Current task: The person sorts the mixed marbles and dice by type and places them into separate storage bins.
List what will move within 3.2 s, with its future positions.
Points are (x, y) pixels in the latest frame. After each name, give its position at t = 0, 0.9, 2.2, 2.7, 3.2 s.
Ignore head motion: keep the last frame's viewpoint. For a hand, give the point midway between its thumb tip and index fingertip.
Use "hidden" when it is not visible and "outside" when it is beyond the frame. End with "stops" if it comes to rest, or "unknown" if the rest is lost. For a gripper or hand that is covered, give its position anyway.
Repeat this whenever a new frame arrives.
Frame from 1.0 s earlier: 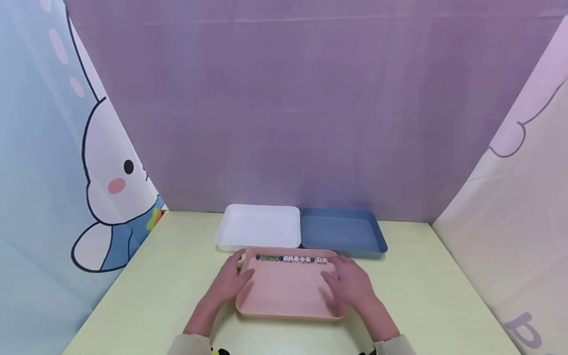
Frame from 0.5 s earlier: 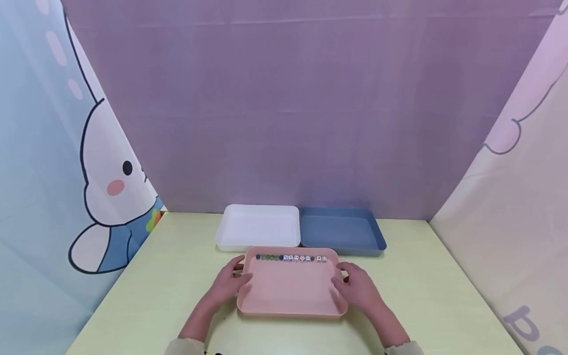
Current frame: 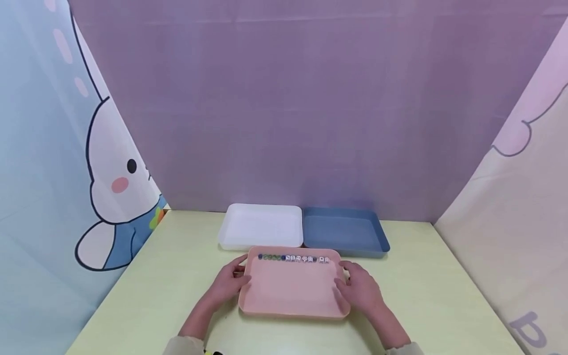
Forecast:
white die: (288, 258) (288, 258) hidden (287, 257) (298, 239)
right hand: (336, 271) (295, 252) (285, 257) (289, 257) (297, 242)

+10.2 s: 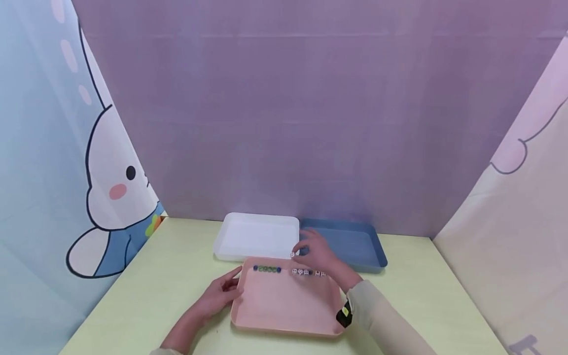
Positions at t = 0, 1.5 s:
white die: (293, 254) (317, 226)
right hand: (292, 257) (316, 229)

